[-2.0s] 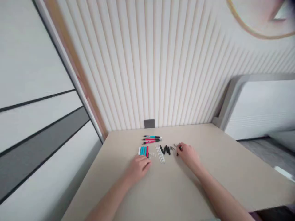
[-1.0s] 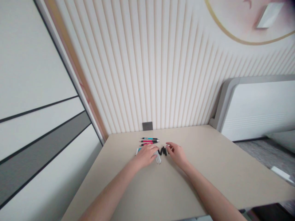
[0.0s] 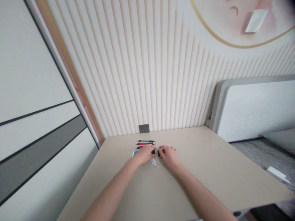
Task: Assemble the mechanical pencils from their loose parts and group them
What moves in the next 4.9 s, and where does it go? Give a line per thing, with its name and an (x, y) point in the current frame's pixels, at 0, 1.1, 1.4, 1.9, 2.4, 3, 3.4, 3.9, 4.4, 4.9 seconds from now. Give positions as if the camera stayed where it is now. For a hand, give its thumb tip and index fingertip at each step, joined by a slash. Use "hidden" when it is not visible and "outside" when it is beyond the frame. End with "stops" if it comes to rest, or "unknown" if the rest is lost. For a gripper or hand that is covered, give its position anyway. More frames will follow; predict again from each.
pink pencil barrel: (141, 147) (141, 147) (141, 147) (141, 147) (144, 146) (143, 157) stops
silver cone tip: hidden hidden hidden hidden hidden hidden hidden hidden (156, 151) (168, 148)
left hand: (155, 156)/(157, 151) (157, 164)/(156, 154) (158, 168)/(158, 156) (153, 164)/(153, 155) (130, 151)/(133, 150) (138, 159)/(139, 157) stops
right hand: (160, 149)/(159, 149) (160, 157)/(158, 156) (159, 156)/(157, 156) (155, 147)/(151, 146) (153, 147)/(152, 146) (155, 156)/(153, 157) (156, 154)/(158, 162) (157, 153)/(155, 153) (157, 152)/(156, 153) (171, 149)/(169, 149)

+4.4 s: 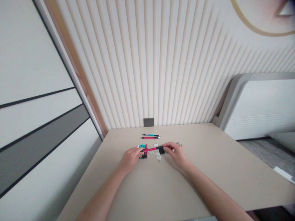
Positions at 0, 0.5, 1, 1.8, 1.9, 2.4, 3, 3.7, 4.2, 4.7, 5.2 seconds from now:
pink pencil barrel: (149, 150) (148, 150) (148, 150) (148, 150) (149, 152) (151, 155) (150, 152) (151, 153) (152, 155) (151, 154) (144, 146)
black pencil grip: (159, 147) (158, 148) (158, 149) (158, 149) (159, 152) (160, 153) (160, 152) (162, 153) (162, 154) (162, 155) (166, 155)
silver cone tip: (164, 146) (175, 143) (175, 146) hidden hidden hidden hidden hidden hidden hidden hidden
left hand: (142, 152)/(145, 151) (142, 152)/(145, 149) (143, 152)/(145, 150) (143, 153)/(146, 150) (143, 154)/(147, 151) (146, 157)/(147, 158) (144, 153)/(148, 153) (144, 154)/(148, 154) (145, 155)/(149, 154) (145, 154)/(147, 157) (139, 148)/(141, 151)
right hand: (165, 147)/(163, 148) (177, 144)/(175, 144) (179, 147)/(177, 146) (172, 143)/(170, 144) (167, 148)/(164, 149) (163, 153)/(163, 157) (162, 153)/(160, 150) (161, 155)/(160, 154) (160, 156)/(158, 157) (160, 156)/(159, 155) (163, 155)/(162, 155)

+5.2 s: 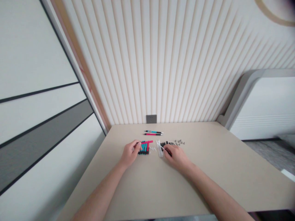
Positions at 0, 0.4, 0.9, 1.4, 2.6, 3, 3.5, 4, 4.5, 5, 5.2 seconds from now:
pink pencil barrel: (146, 142) (152, 149) (155, 150) (151, 145) (149, 143) (150, 143) (154, 153) (151, 154) (132, 138) (133, 144) (134, 145)
black pencil grip: (167, 152) (166, 152) (166, 153) (166, 154) (167, 153) (166, 156) (165, 156) (163, 160) (165, 160) (166, 160) (162, 160)
thin white inner tube: (161, 147) (159, 147) (152, 149) (152, 148) (157, 149) stops
left hand: (141, 144)/(142, 147) (145, 149)/(148, 148) (148, 150)/(152, 149) (145, 146)/(149, 144) (144, 145)/(146, 145) (144, 145)/(147, 145) (149, 152)/(152, 152) (148, 150)/(148, 152) (130, 138)/(131, 136) (131, 147)/(130, 149) (132, 148)/(131, 151)
right hand: (165, 151)/(163, 152) (162, 152)/(160, 151) (158, 155)/(156, 156) (159, 154)/(158, 157) (162, 153)/(164, 157) (161, 156)/(161, 159) (159, 156)/(157, 155) (158, 161)/(159, 165) (161, 163)/(159, 163) (161, 163)/(159, 162) (157, 160)/(156, 160)

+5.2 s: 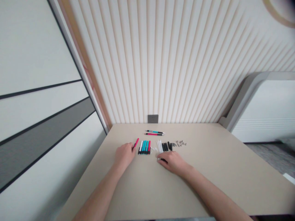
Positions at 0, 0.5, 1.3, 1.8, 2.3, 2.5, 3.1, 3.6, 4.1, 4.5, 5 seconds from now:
black pencil grip: (164, 160) (164, 155) (167, 153) (167, 153) (167, 152) (167, 153) (167, 153) (167, 153) (159, 157) (165, 155) (171, 144)
left hand: (134, 148)/(132, 150) (137, 147)/(135, 150) (137, 148)/(136, 151) (137, 148)/(136, 150) (136, 147)/(136, 150) (138, 148)/(138, 148) (136, 147)/(137, 147) (141, 145)/(143, 144) (155, 160)/(158, 157) (151, 152)/(153, 150) (150, 152)/(151, 154)
right hand: (159, 160)/(157, 160) (161, 154)/(159, 154) (165, 153)/(161, 150) (165, 153)/(161, 150) (164, 153)/(162, 151) (164, 153)/(162, 151) (164, 154)/(162, 152) (163, 155)/(161, 149) (159, 159)/(155, 157) (161, 155)/(160, 154) (170, 144)/(168, 142)

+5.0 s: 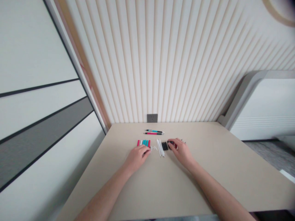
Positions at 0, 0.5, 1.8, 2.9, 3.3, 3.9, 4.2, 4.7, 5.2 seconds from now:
left hand: (150, 152)/(151, 153) (150, 153)/(151, 154) (150, 153)/(151, 155) (150, 154)/(151, 156) (150, 154)/(151, 156) (150, 154)/(151, 156) (150, 154)/(151, 156) (150, 154)/(151, 156) (157, 153)/(158, 151)
right hand: (170, 144)/(168, 142) (169, 148)/(166, 144) (169, 150)/(166, 143) (171, 148)/(168, 143) (171, 149)/(168, 146) (173, 148)/(170, 146) (174, 147)/(170, 146) (176, 148)/(171, 145) (158, 159)/(155, 154)

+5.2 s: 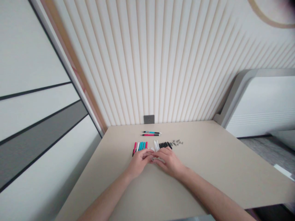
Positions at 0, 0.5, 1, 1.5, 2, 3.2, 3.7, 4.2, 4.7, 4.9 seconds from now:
pink mechanical pencil: (151, 134) (151, 134) (151, 134) (151, 134) (151, 134) (151, 135) (152, 146) stops
left hand: (154, 155)/(155, 153) (155, 155)/(155, 149) (151, 150)/(156, 146) (163, 163)/(166, 157) (163, 165)/(166, 161) (137, 145)/(139, 139) (142, 148)/(144, 144) (143, 149)/(144, 149) (143, 148)/(142, 156) (143, 147)/(141, 155)
right hand: (155, 161)/(153, 156) (155, 158)/(153, 156) (159, 153)/(156, 151) (176, 141)/(174, 139) (174, 143)/(174, 145) (160, 135)/(158, 135) (163, 146)/(159, 148) (166, 143)/(165, 149) (166, 144)/(164, 148) (165, 146)/(163, 144)

